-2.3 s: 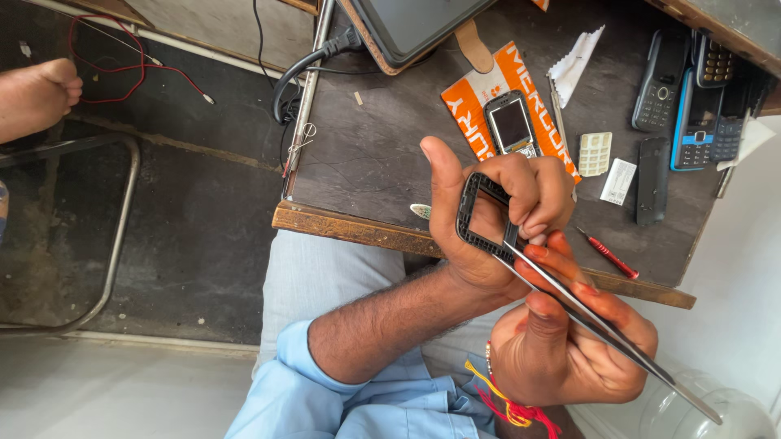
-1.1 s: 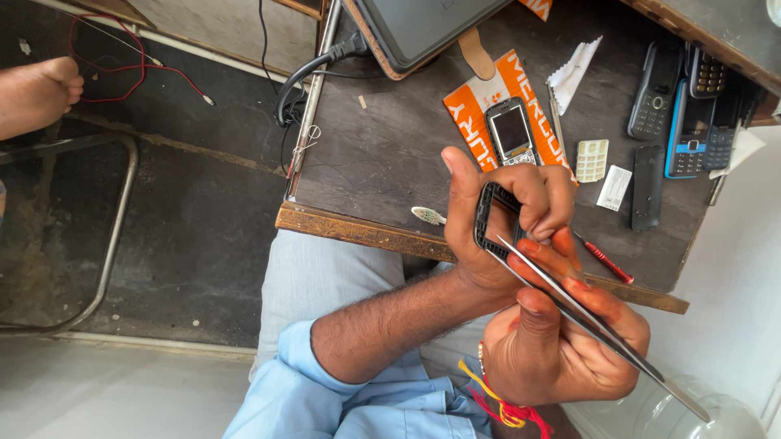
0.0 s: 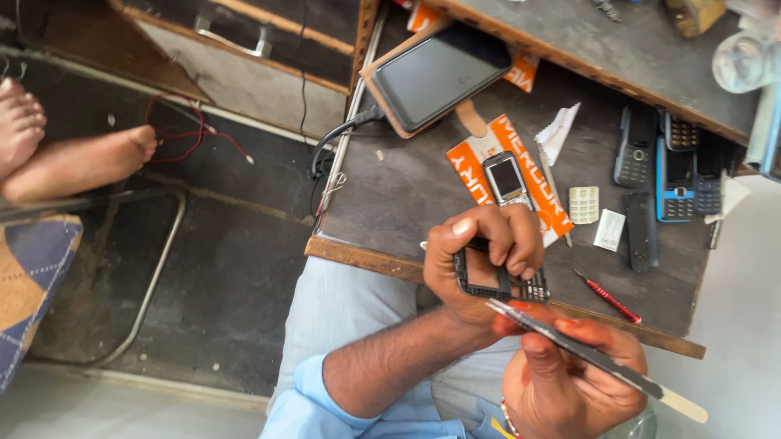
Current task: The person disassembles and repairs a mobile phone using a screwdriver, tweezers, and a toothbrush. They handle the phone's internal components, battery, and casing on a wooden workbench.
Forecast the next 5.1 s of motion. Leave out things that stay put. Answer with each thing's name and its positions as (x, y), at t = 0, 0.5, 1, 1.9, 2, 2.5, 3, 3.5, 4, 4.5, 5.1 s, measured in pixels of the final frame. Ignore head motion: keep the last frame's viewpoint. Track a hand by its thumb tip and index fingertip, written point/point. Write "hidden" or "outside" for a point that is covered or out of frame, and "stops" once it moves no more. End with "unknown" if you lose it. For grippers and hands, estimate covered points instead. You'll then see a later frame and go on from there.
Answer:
black phone front casing: (500, 276) (502, 281) (503, 284) (497, 293) (481, 318) (471, 271) (474, 270) (468, 261) stops
long black and steel tweezers: (592, 357) (581, 363) (577, 361) (607, 384) (610, 375) (638, 347) (600, 305) (544, 293) (646, 349) (616, 372) (614, 366)
left hand: (458, 221)/(491, 262) (464, 234)/(495, 278) (472, 241)/(503, 278) (473, 271)/(498, 277) (458, 287)/(494, 296) (401, 231)/(463, 266) (403, 223)/(466, 267) (407, 205)/(467, 253) (408, 192)/(464, 265) (410, 194)/(468, 270) (411, 195)/(469, 271)
right hand: (537, 339)/(565, 328) (533, 339)/(573, 334) (537, 338)/(578, 336) (602, 371)/(625, 357) (635, 369)/(650, 354) (627, 340)/(631, 332) (590, 317)/(574, 307) (529, 296)/(518, 299) (588, 349)/(616, 334) (551, 335)/(605, 340) (549, 330)/(597, 334)

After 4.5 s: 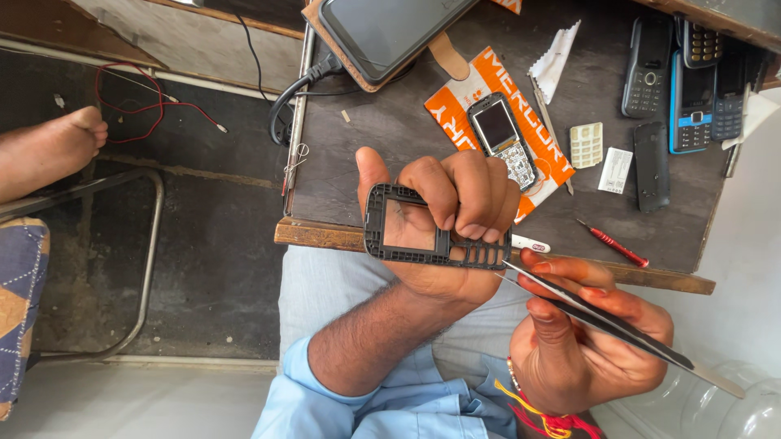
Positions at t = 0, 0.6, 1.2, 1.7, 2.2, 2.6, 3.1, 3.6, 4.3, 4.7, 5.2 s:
black phone front casing: (437, 229) (437, 228) (439, 229) (439, 230) (414, 234) (419, 235) (420, 234) (422, 234) (429, 238) stops
long black and steel tweezers: (616, 327) (614, 321) (609, 320) (619, 322) (583, 358) (580, 357) (596, 350) (607, 348) (618, 334) (622, 334) (627, 331)
left hand: (360, 153)/(438, 234) (362, 153)/(439, 235) (363, 153)/(441, 235) (361, 155)/(443, 234) (323, 164)/(407, 233) (328, 163)/(414, 239) (328, 161)/(417, 238) (330, 156)/(418, 238) (341, 160)/(430, 245) (349, 160)/(432, 244) (352, 154)/(428, 241)
right hand: (541, 293)/(603, 291) (539, 288)/(594, 285) (532, 287)/(589, 284) (556, 307)/(603, 296) (535, 320)/(578, 327) (529, 311)/(585, 326) (545, 302)/(592, 315) (553, 298)/(599, 309) (556, 285)/(610, 297) (562, 280)/(615, 295) (565, 281)/(616, 295)

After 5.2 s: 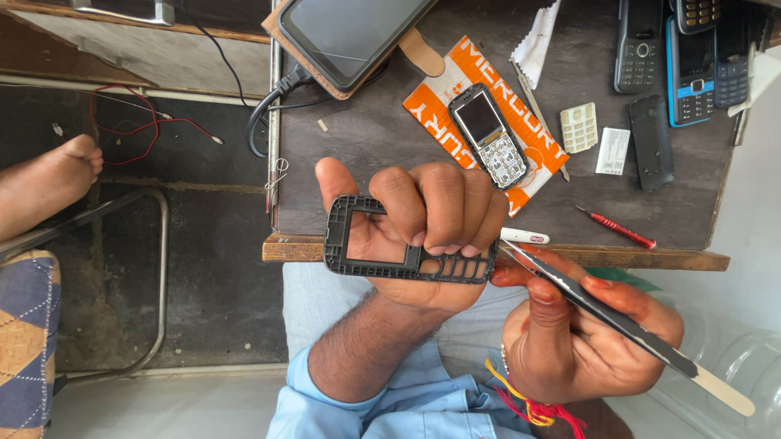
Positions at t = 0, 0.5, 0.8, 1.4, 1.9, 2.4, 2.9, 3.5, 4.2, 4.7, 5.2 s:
black phone front casing: (411, 243) (416, 241) (418, 241) (424, 181) (447, 197) (441, 201) (442, 199) (454, 199) (456, 190) stops
long black and steel tweezers: (626, 326) (633, 324) (638, 321) (623, 305) (613, 326) (615, 328) (615, 327) (629, 332) (633, 329) (632, 331) (613, 329)
left hand: (322, 162)/(408, 246) (328, 159)/(412, 243) (334, 155)/(414, 248) (303, 166)/(425, 111) (339, 170)/(451, 166) (339, 170)/(441, 169) (342, 166)/(446, 168) (370, 154)/(474, 162) (382, 138)/(493, 154) (386, 137)/(495, 153) (388, 128)/(487, 149)
right hand: (559, 275)/(615, 287) (564, 268)/(617, 282) (564, 266)/(621, 278) (565, 264)/(619, 268) (567, 275)/(622, 286) (562, 280)/(619, 289) (568, 275)/(626, 290) (584, 278)/(646, 297) (591, 278)/(653, 293) (586, 282)/(649, 298) (573, 283)/(634, 300)

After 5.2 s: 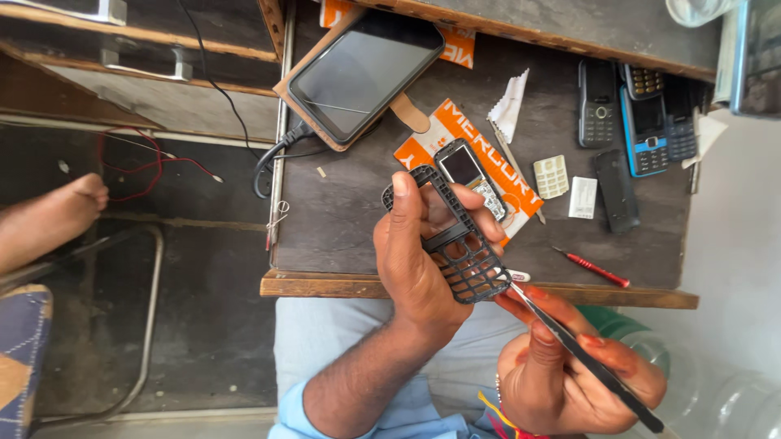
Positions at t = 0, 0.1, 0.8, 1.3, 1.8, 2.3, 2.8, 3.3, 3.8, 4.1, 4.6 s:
black phone front casing: (448, 235) (451, 235) (460, 232) (464, 231) (466, 258) (451, 256) (458, 255) (462, 252) (463, 252) (465, 252) (471, 253)
long black and steel tweezers: (591, 360) (605, 367) (615, 358) (615, 343) (660, 330) (622, 368) (614, 375) (625, 374) (630, 375) (634, 372) (634, 364)
left hand: (388, 184)/(473, 200) (390, 184)/(474, 201) (411, 177)/(491, 201) (415, 179)/(496, 201) (411, 207)/(495, 245) (395, 187)/(482, 226) (408, 195)/(497, 230) (413, 192)/(500, 226) (416, 192)/(501, 226) (421, 193)/(504, 226) (432, 197)/(511, 224)
right hand: (554, 318)/(608, 333) (562, 318)/(610, 333) (562, 311)/(613, 320) (561, 296)/(613, 309) (610, 307)/(652, 308) (583, 340)/(596, 337) (560, 336)/(613, 333) (570, 332)/(629, 345) (574, 332)/(640, 336) (577, 321)/(639, 329) (574, 304)/(636, 320)

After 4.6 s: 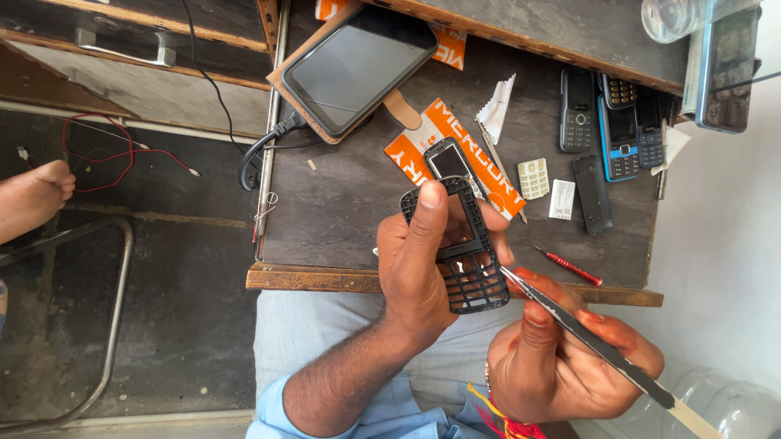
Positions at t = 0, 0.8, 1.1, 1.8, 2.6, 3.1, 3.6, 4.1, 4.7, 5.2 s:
black phone front casing: (456, 246) (465, 250) (467, 250) (469, 253) (476, 254) (475, 252) (476, 252) (477, 253) (486, 261) (489, 262)
long black and steel tweezers: (605, 351) (614, 346) (617, 344) (614, 336) (618, 325) (618, 325) (620, 320) (621, 317) (634, 308) (645, 302)
left hand: (421, 191)/(494, 220) (437, 195)/(504, 229) (440, 195)/(505, 229) (446, 199)/(505, 226) (456, 201)/(513, 232) (456, 200)/(512, 231) (456, 199)/(513, 228) (462, 201)/(513, 233) (473, 208)/(521, 241) (481, 215)/(527, 242)
right hand: (551, 296)/(606, 311) (555, 293)/(608, 306) (557, 289)/(611, 302) (554, 278)/(610, 295) (552, 268)/(609, 282) (550, 268)/(606, 284) (556, 267)/(610, 280) (554, 263)/(606, 278) (557, 248)/(620, 269) (572, 245)/(626, 268)

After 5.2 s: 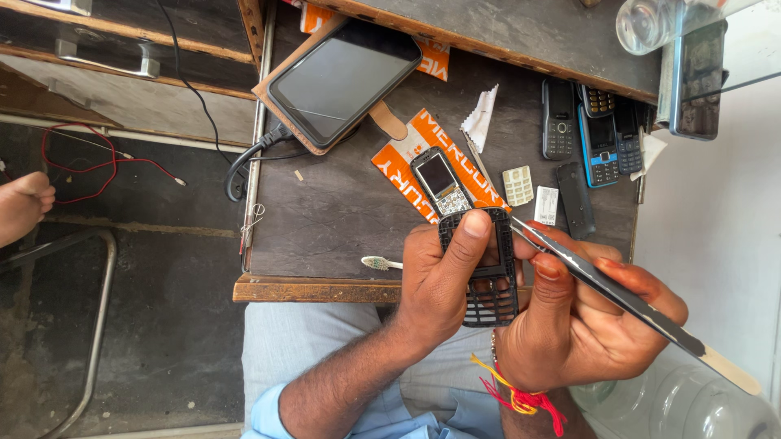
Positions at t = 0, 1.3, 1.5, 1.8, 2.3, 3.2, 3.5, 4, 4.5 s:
black phone front casing: (481, 267) (454, 307) (452, 307) (463, 296) (472, 303) (486, 304) (490, 306) stops
long black and steel tweezers: (632, 304) (629, 340) (629, 344) (623, 314) (635, 322) (666, 335) (679, 339) stops
left hand: (472, 220)/(517, 246) (433, 263)/(486, 279) (422, 245)/(476, 251) (448, 243)/(482, 242) (465, 255)/(495, 249) (516, 275)/(518, 256) (530, 290)/(528, 265) stops
right hand: (561, 249)/(613, 270) (601, 267)/(618, 264) (584, 278)/(590, 270) (555, 290)/(539, 275) (578, 286)/(642, 303) (589, 283)/(664, 299) (605, 288)/(681, 301) (601, 285)/(669, 296) (600, 281)/(659, 288)

